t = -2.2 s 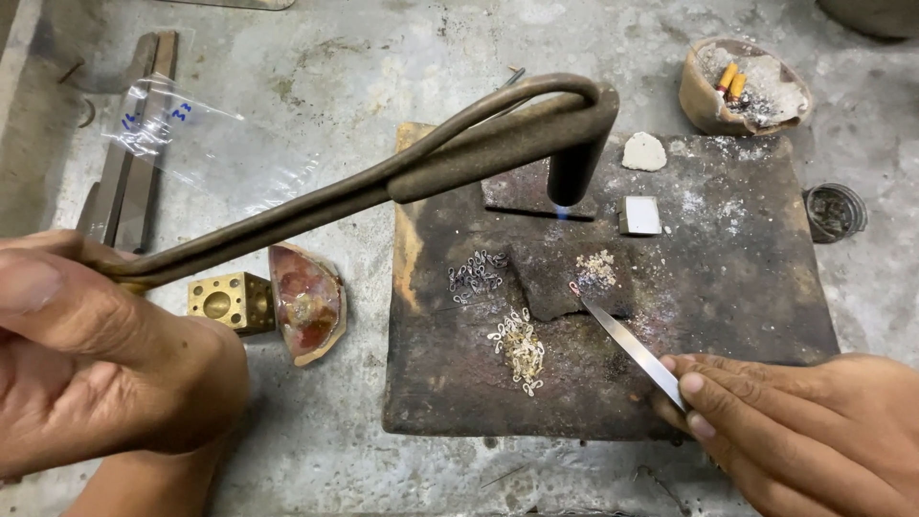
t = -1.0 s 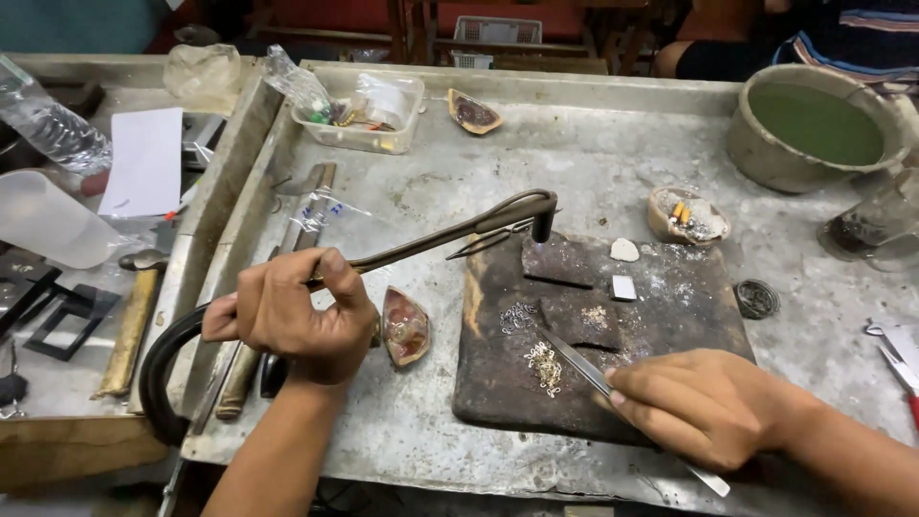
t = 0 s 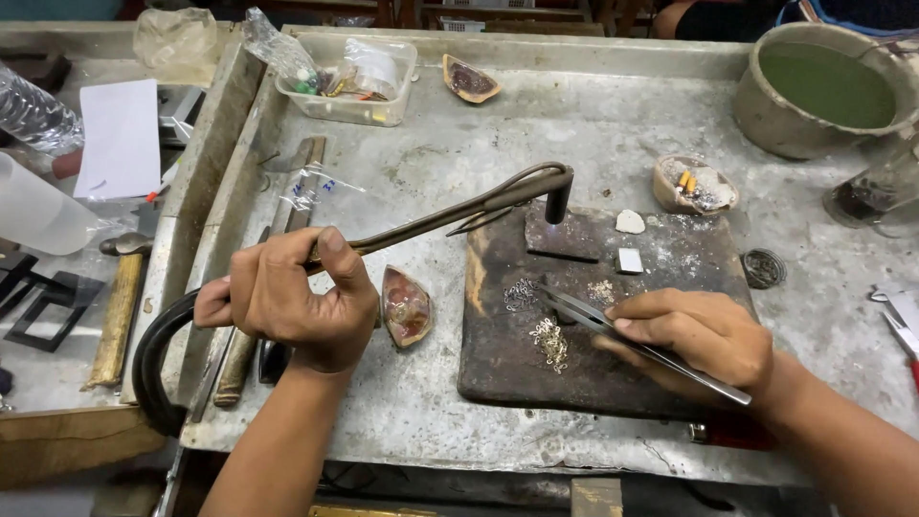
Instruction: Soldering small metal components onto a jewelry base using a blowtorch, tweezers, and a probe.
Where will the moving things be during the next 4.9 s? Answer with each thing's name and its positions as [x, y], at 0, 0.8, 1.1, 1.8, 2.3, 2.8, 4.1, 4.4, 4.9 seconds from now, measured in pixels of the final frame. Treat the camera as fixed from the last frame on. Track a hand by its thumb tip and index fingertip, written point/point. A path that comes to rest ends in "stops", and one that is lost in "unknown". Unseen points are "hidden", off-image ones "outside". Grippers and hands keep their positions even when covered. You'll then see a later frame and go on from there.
brass blowtorch with black hose: [399, 234] [422, 235] [423, 236] [455, 272] [462, 288] [466, 302] [476, 299] stops
long steel tweezers: [642, 343] [702, 337] [697, 337] [726, 315] [724, 297] [726, 296] [754, 287] stops
left hand: [321, 233]/[330, 248] [335, 234]/[342, 250] [336, 237]/[341, 249] [360, 256]/[361, 275] [382, 270]/[370, 287] [380, 287]/[373, 297] [359, 280]/[352, 281] [360, 283]/[355, 290] [363, 290]/[358, 292]
right hand: [598, 349]/[628, 333] [666, 344]/[675, 332] [656, 344]/[668, 334] [689, 318]/[704, 307] [698, 302]/[714, 295] [690, 300]/[706, 294] [721, 290]/[725, 285] stops

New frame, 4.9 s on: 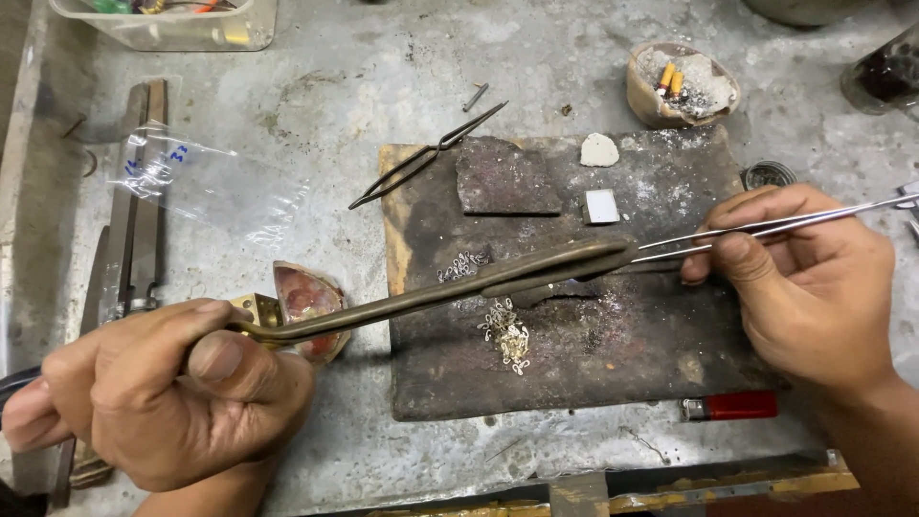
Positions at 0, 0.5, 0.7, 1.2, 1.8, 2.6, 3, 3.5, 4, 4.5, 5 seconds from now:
brass blowtorch with black hose: [399, 304] [399, 300] [400, 300] [411, 307] [409, 306] [370, 269] [369, 265] [384, 284] [429, 320] [438, 320] [411, 306]
long steel tweezers: [768, 228] [769, 229] [768, 233] [761, 236] [760, 236] [766, 281] [764, 283] [768, 269] [765, 233] [765, 237] [776, 188]
left hand: [203, 331]/[217, 320] [215, 325]/[218, 312] [218, 323]/[222, 310] [239, 339]/[236, 314] [238, 337]/[235, 315] [117, 323]/[167, 294] [119, 319]/[185, 307] [155, 330]/[181, 304] [237, 340]/[231, 324] [243, 343]/[236, 324] [196, 345]/[189, 313]
right hand: [714, 238]/[721, 231] [713, 239]/[721, 233] [714, 240]/[723, 235] [702, 253]/[707, 243] [703, 251]/[709, 241] [739, 291]/[740, 279] [731, 296]/[734, 287] [743, 278]/[741, 271] [717, 247]/[714, 238] [723, 246]/[724, 239] [738, 184]/[752, 188]

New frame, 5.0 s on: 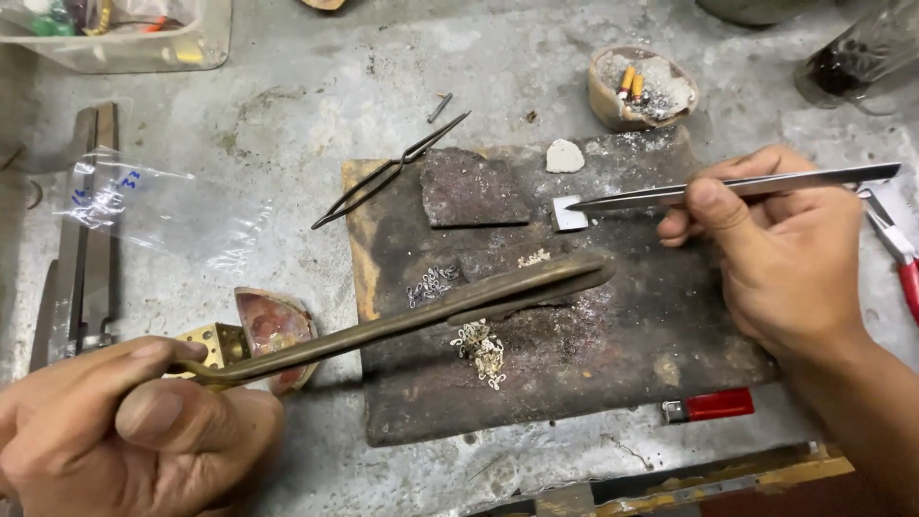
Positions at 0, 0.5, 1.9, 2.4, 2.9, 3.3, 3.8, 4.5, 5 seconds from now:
long steel tweezers: [735, 188] [723, 193] [735, 205] [735, 207] [733, 213] [721, 230] stops
left hand: [132, 392]/[130, 355] [129, 382]/[134, 348] [127, 368]/[147, 359] [108, 375]/[137, 350] [144, 350]/[159, 361] [170, 369]/[169, 361] [175, 361]/[178, 355] [156, 374]/[158, 369] [159, 372]/[158, 363]
right hand: [698, 186]/[712, 189] [682, 193]/[697, 195] [711, 192]/[736, 203] [684, 196]/[709, 208] [696, 200]/[713, 220] [659, 236]/[682, 255] [655, 235]/[677, 254] stops

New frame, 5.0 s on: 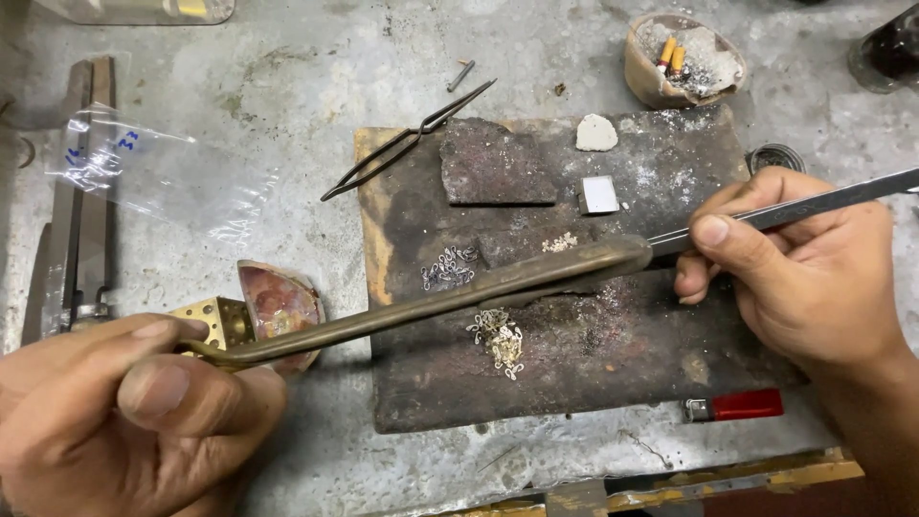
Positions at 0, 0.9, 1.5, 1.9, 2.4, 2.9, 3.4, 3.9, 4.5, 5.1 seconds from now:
brass blowtorch with black hose: [391, 316] [333, 296] [332, 315] [334, 302] [350, 299] [370, 317] [375, 316] stops
long steel tweezers: [771, 217] [810, 189] [792, 195] [820, 207] [621, 384] [609, 377] stops
left hand: [156, 348]/[155, 337] [10, 371]/[64, 327] [22, 376]/[105, 349] [33, 363]/[93, 334] [68, 330]/[147, 357] [110, 352]/[126, 342] [112, 339]/[115, 336] [103, 334]/[121, 328] [84, 351]/[91, 341] [98, 341]/[102, 330]
right hand: [698, 221]/[719, 243] [753, 173]/[761, 196] [732, 181]/[751, 200] [757, 197]/[775, 213] [704, 423]/[646, 380] [651, 438]/[629, 382] [637, 435]/[626, 392] [653, 440]/[626, 383] [658, 437]/[621, 387] [649, 425]/[630, 378]

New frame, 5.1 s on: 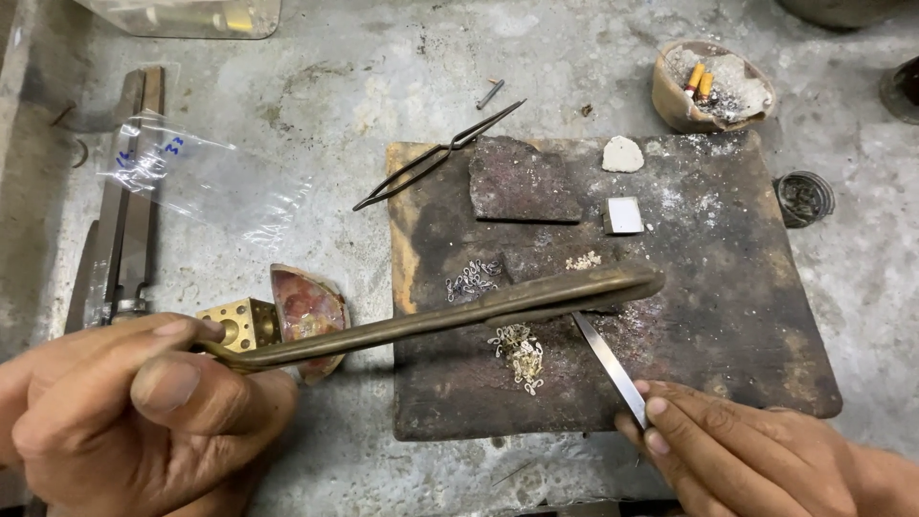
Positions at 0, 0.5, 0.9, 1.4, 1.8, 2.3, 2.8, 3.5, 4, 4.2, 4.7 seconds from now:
brass blowtorch with black hose: [409, 326] [410, 327] [411, 333] [412, 332] [368, 288] [345, 278] [376, 306] [411, 325] stops
left hand: [156, 344]/[158, 333] [165, 340]/[169, 330] [154, 352]/[161, 341] [162, 342]/[170, 334] [79, 345]/[136, 322] [31, 344]/[137, 341] [95, 353]/[127, 332] [164, 358]/[173, 333] [174, 356]/[179, 342] [180, 365]/[179, 339] [177, 355]/[180, 340]
right hand: [673, 453]/[655, 403] [658, 448]/[652, 422] [650, 444]/[655, 427] [644, 438]/[658, 433] [643, 438]/[659, 429] [642, 436]/[660, 433] [675, 420]/[665, 394] [662, 438]/[658, 420] [674, 408]/[670, 394] [672, 427]/[659, 395] [637, 419]/[663, 430]

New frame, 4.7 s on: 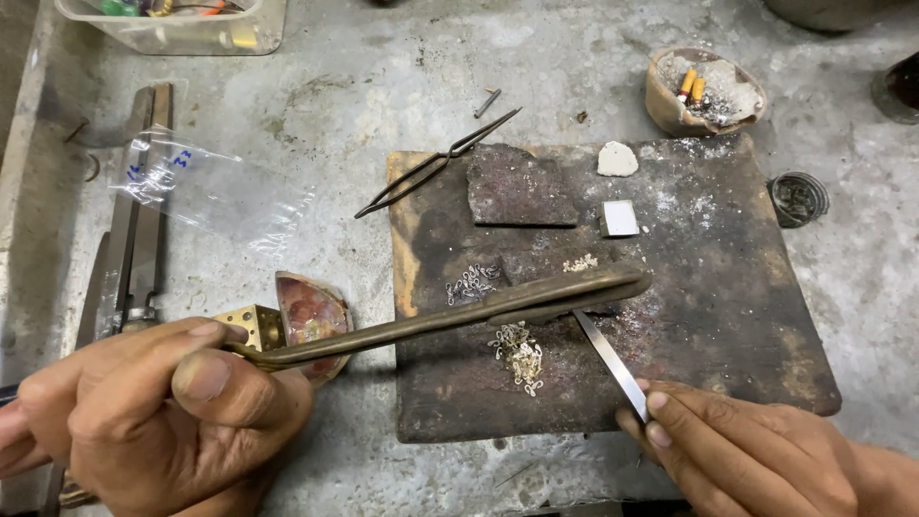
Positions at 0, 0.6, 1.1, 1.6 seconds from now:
brass blowtorch with black hose: [415, 327] [412, 323] [382, 300] [351, 272]
left hand: [188, 358]/[190, 344] [170, 357]/[181, 343] [125, 350]/[142, 332] [73, 339]/[143, 331]
right hand: [636, 420]/[662, 429] [640, 428]/[664, 430] [643, 435]/[662, 433] [649, 440]/[659, 430]

